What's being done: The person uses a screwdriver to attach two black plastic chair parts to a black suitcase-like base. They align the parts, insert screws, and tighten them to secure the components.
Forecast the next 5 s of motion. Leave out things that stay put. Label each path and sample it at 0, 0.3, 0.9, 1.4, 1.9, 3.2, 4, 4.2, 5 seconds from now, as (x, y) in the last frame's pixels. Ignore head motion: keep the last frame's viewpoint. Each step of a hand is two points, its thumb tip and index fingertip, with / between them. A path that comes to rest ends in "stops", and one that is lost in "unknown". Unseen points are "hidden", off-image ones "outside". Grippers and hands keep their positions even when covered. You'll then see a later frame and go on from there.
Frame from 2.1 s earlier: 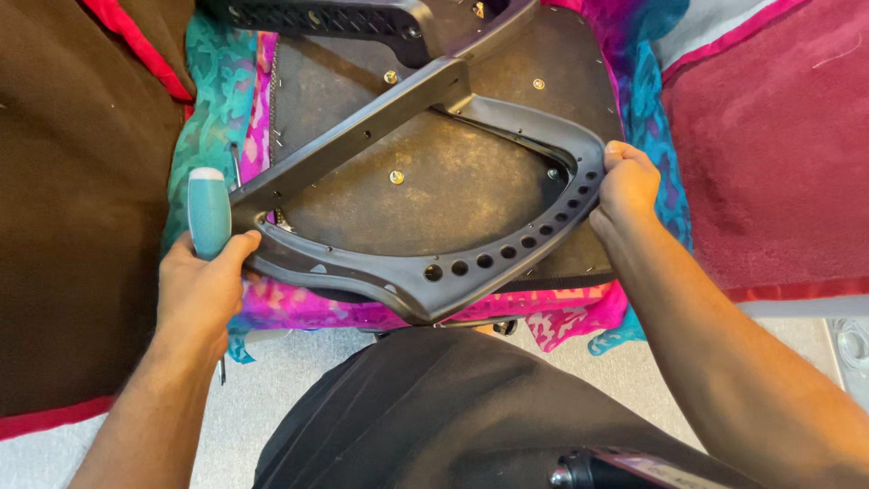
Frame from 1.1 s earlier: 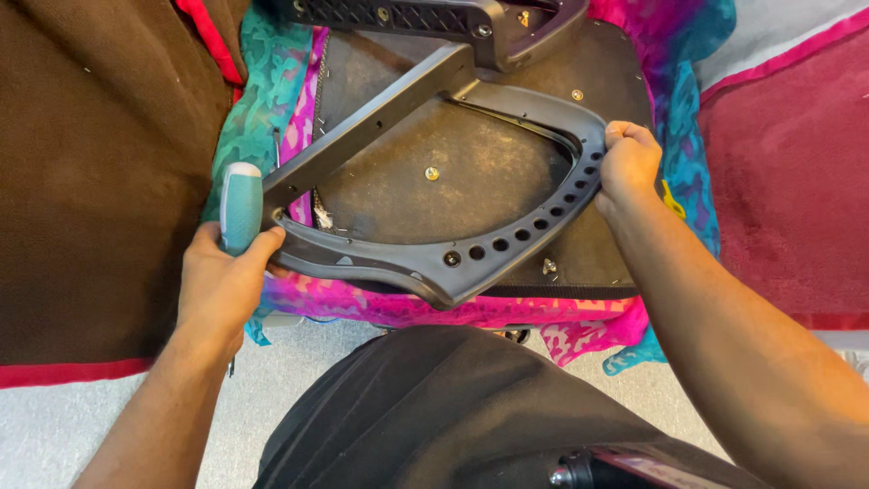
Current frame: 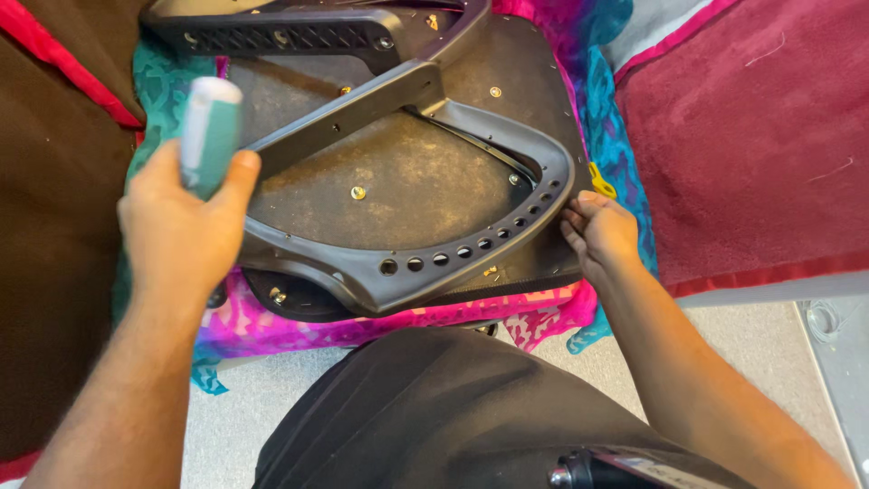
black plastic chair armrest frame: (335, 129) (313, 135) (298, 136) (288, 139) (290, 142) (284, 146) (293, 159) (313, 143) (330, 124)
teal and white screwdriver: (206, 163) (415, 164) (445, 159) (370, 180) stops
left hand: (250, 167)/(220, 164) (416, 188)/(396, 174) (439, 193)/(427, 168) (481, 245)/(442, 231) (460, 261)/(436, 252) (462, 263)/(438, 254) (450, 314)/(424, 290) (434, 327)/(417, 293) (463, 165)/(465, 173)
right hand: (581, 195)/(578, 191) (554, 199)/(555, 189) (546, 190)/(520, 215) (510, 196)/(486, 218) (502, 208)/(499, 214) (499, 210)/(492, 216) (512, 208)/(499, 211) (511, 226)/(502, 230) (515, 237)/(510, 237)

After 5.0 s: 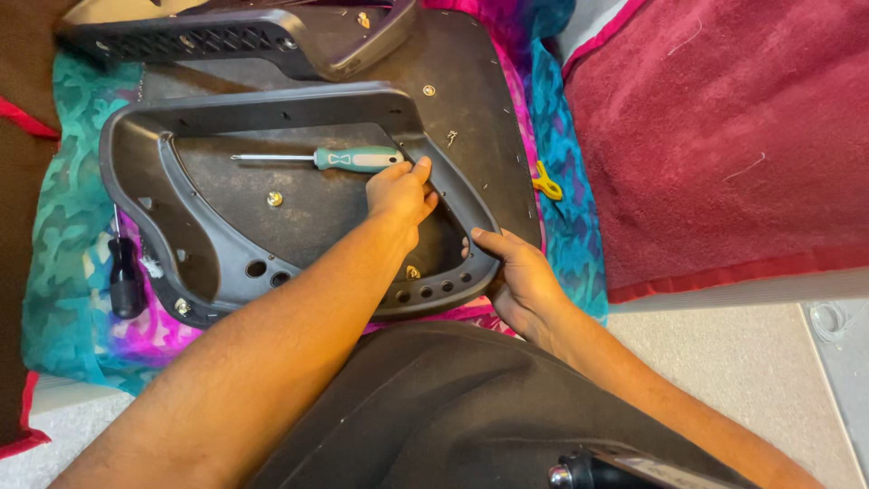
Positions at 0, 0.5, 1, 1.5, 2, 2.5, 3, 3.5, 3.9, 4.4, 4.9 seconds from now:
teal and white screwdriver: (331, 159) (331, 159) (331, 159) (331, 159) (331, 159) (331, 159) (331, 159) (331, 159) (331, 159) (360, 102) (387, 49)
small metal screw: hidden (482, 187) (482, 187) (482, 187) (468, 168) (405, 155) stops
left hand: (427, 161)/(428, 169) (409, 147)/(409, 142) (423, 166)/(429, 178) (425, 181)/(430, 195) (427, 185)/(429, 195) (429, 190)/(420, 185) stops
right hand: (479, 231)/(474, 232) (475, 233)/(470, 232) (473, 229)/(469, 231) (491, 193)/(494, 177) (472, 171)/(470, 167) (409, 156)/(407, 154) (411, 152)/(410, 149) (418, 151)/(419, 146) (422, 99)/(418, 97) (365, 72)/(362, 105) (453, 28)/(455, 12)

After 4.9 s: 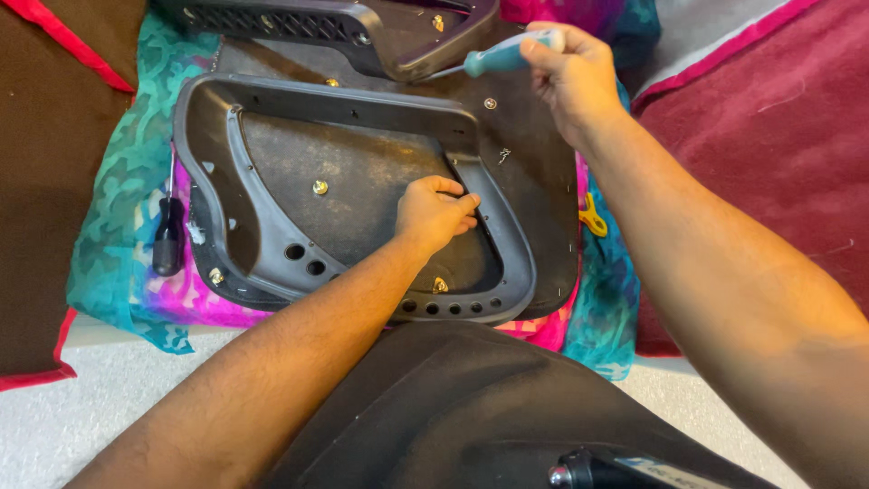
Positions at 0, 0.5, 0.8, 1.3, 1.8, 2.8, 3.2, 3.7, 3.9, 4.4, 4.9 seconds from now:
teal and white screwdriver: (489, 60) (601, 84) (528, 91) (506, 90) (508, 93) (512, 96) (510, 99) (510, 100) (512, 107) (515, 99) (509, 108)
left hand: (475, 197)/(463, 192) (457, 165)/(455, 165) stops
right hand: (529, 45)/(534, 30) (672, 6)/(652, 19) (537, 28)/(560, 7) (499, 31)/(528, 13) (502, 31)/(531, 10) (514, 70)/outside (506, 71)/outside (512, 73)/(515, 6) (504, 74)/(526, 5) (510, 62)/outside (503, 69)/(514, 14)

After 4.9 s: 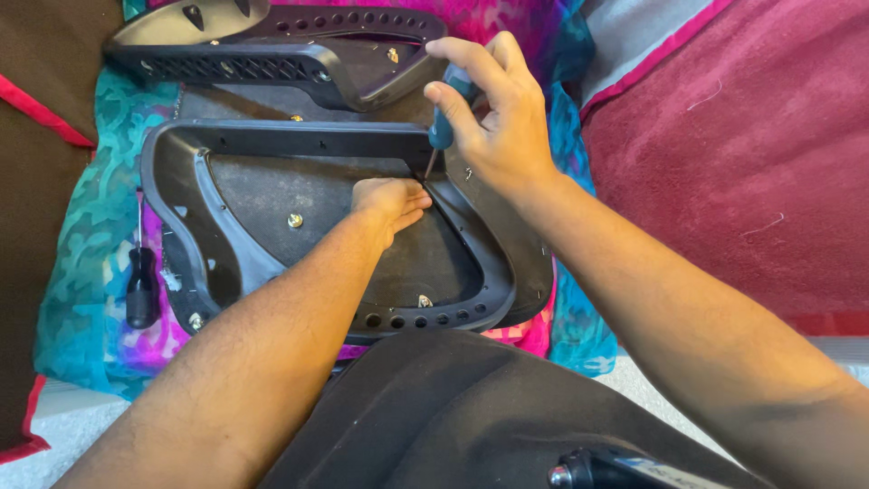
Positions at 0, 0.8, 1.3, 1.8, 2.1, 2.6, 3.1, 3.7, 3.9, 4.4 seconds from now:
teal and white screwdriver: (444, 125) (430, 123) (436, 113) (429, 119) (436, 116) (452, 115) (458, 118) (457, 117) (457, 113) (450, 112)
right hand: (439, 90)/(439, 41) (422, 100)/(425, 49) (431, 82)/(420, 25) (429, 96)/(411, 38) (435, 87)/(423, 28) (461, 93)/(448, 29) (461, 93)/(463, 36) (454, 89)/(465, 43) (466, 85)/(459, 25) (449, 84)/(447, 19)

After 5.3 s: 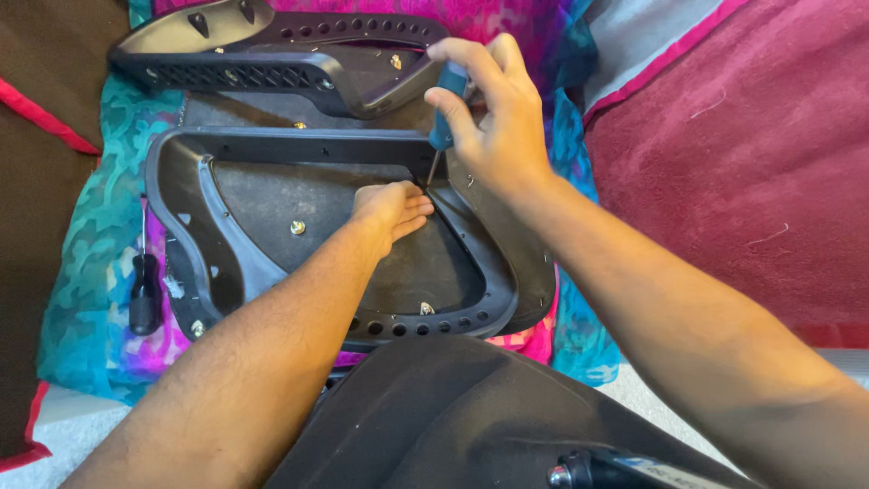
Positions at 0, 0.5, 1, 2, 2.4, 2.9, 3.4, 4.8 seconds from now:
left hand: (410, 185)/(422, 194) (411, 184)/(422, 193) (412, 188)/(423, 194) (412, 188)/(422, 192) (413, 188)/(422, 193) (411, 187)/(423, 192) (411, 188)/(422, 192) (425, 197)/(433, 203)
right hand: (440, 99)/(443, 51) (438, 106)/(445, 48) (444, 84)/(446, 23) (445, 97)/(451, 41) (435, 101)/(439, 42) (441, 86)/(459, 30) (441, 87)/(444, 26) (440, 93)/(429, 16)

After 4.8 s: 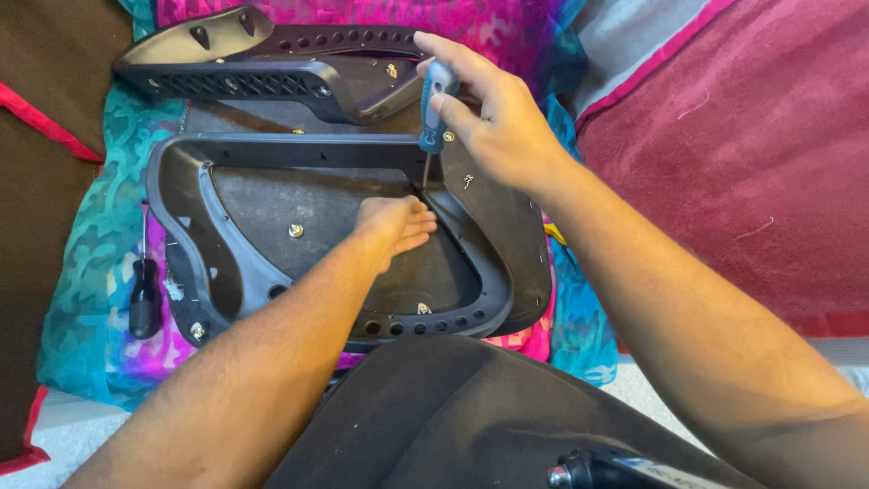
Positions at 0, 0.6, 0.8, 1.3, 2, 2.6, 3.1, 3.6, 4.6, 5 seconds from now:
teal and white screwdriver: (432, 129) (419, 132) (421, 124) (416, 125) (414, 132) (530, 168) (481, 175) (442, 156) stops
left hand: (419, 203)/(427, 209) (439, 211)/(441, 218) (437, 211)/(441, 219) (436, 211)/(441, 219) (436, 212)/(441, 219) (434, 215)/(437, 220) (434, 214)/(438, 219) (433, 214)/(438, 220) (430, 215)/(438, 221) (437, 221)/(445, 229)
right hand: (430, 102)/(416, 28) (420, 107)/(423, 50) (427, 94)/(422, 19) (417, 99)/(402, 25) (417, 103)/(422, 51) (576, 164)/(588, 168) (502, 202)/(523, 183) (473, 186)/(470, 175) (456, 190)/(455, 186) (460, 207)/(461, 204)

